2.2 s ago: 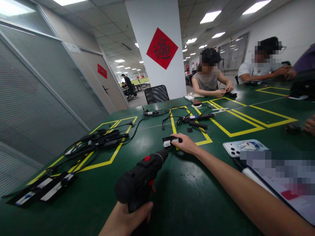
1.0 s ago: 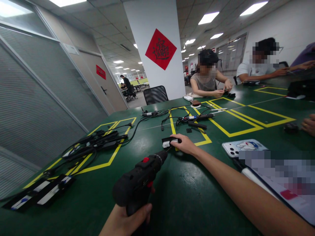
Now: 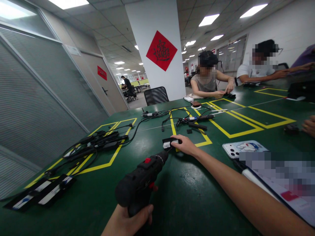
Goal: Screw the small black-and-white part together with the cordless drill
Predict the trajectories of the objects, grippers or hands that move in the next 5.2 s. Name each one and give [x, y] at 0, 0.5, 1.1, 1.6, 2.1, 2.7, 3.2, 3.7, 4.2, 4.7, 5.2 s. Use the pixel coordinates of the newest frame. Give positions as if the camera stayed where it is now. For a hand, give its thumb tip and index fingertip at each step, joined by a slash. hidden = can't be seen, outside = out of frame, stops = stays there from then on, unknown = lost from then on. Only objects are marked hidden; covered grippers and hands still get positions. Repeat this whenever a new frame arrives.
left hand: [156, 201]/[153, 187] [153, 201]/[154, 186] [155, 204]/[156, 187] [153, 201]/[153, 187] [153, 203]/[151, 180] [155, 206]/[155, 194] [157, 205]/[155, 194] [156, 204]/[156, 191] [155, 204]/[156, 191] [155, 203]/[156, 190] [156, 204]/[155, 194]

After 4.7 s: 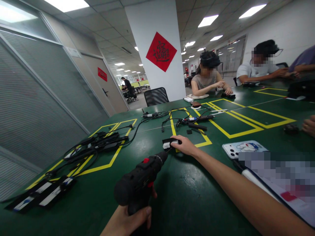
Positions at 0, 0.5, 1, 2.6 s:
black and red cordless drill: [138, 183] [139, 183] [139, 184] [170, 204]
left hand: [155, 204]/[156, 191] [155, 205]/[154, 195] [155, 203]/[157, 188] [147, 229]/[167, 192]

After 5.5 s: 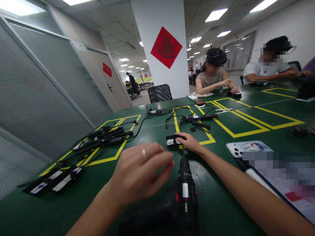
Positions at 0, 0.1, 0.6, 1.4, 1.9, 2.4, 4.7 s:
left hand: [162, 171]/[164, 161] [169, 147]/[169, 136] [174, 145]/[175, 139] [172, 146]/[174, 139] [173, 146]/[174, 140] [174, 147]/[174, 136] [124, 164]/[116, 147]

